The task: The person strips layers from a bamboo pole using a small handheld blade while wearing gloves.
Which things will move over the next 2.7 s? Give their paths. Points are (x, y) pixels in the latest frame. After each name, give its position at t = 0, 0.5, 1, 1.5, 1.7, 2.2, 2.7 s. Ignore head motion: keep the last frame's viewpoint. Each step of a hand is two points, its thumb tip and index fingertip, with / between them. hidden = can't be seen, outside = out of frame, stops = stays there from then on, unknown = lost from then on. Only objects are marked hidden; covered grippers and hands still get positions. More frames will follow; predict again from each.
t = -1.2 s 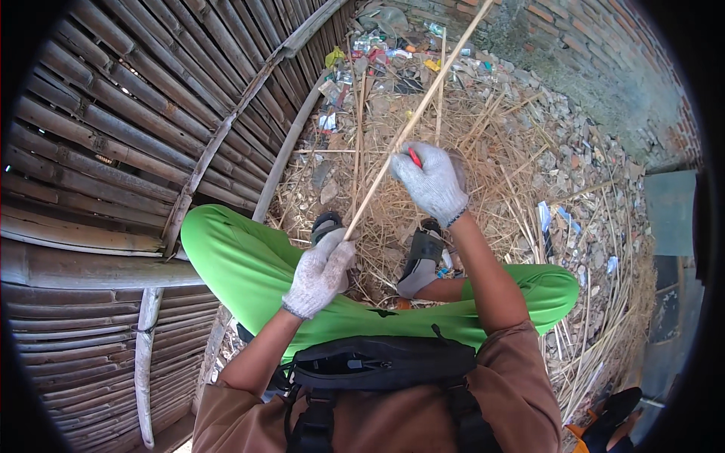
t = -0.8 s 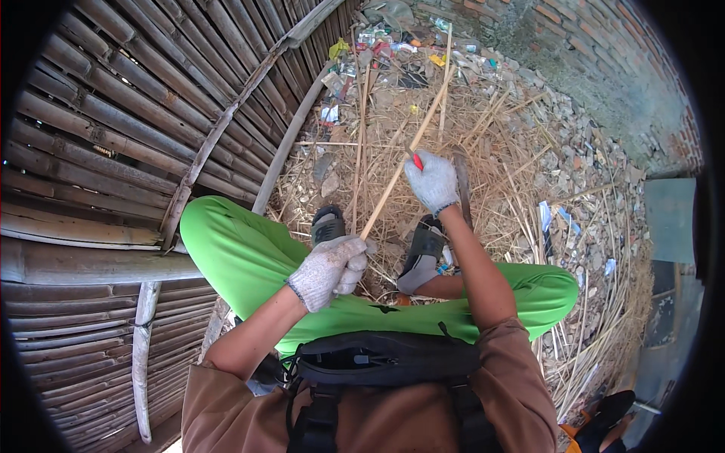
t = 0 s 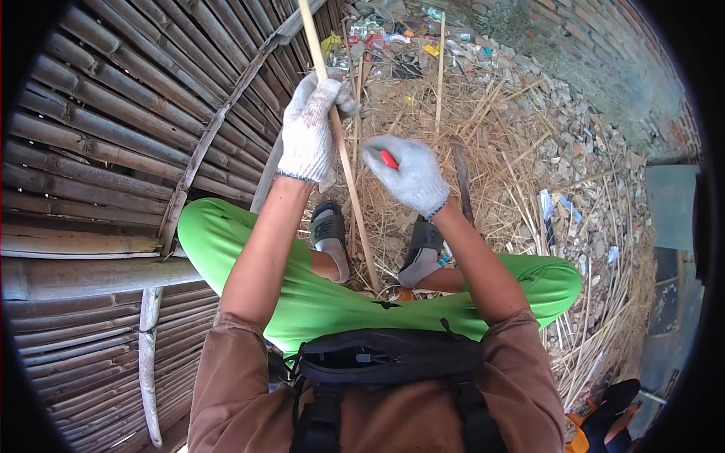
long thin bamboo strip: (336, 127) (309, 166) (359, 207) (361, 216) (358, 220) (362, 220) (365, 227)
red-handled utility knife: (387, 159) (413, 190) (398, 163) (409, 182) (389, 201) (400, 191) (418, 157)
left hand: (333, 83)/(340, 77) (280, 170)/(279, 139) (343, 235)/(347, 189) (363, 216)/(370, 218) (361, 218)/(367, 222) (362, 223)/(369, 231) (364, 231)/(370, 238)
right hand: (372, 163)/(375, 146) (420, 159)/(398, 172) (377, 155)/(372, 169) (394, 175)/(398, 177) (380, 204)/(392, 201) (392, 194)/(404, 194) (406, 159)/(421, 166)

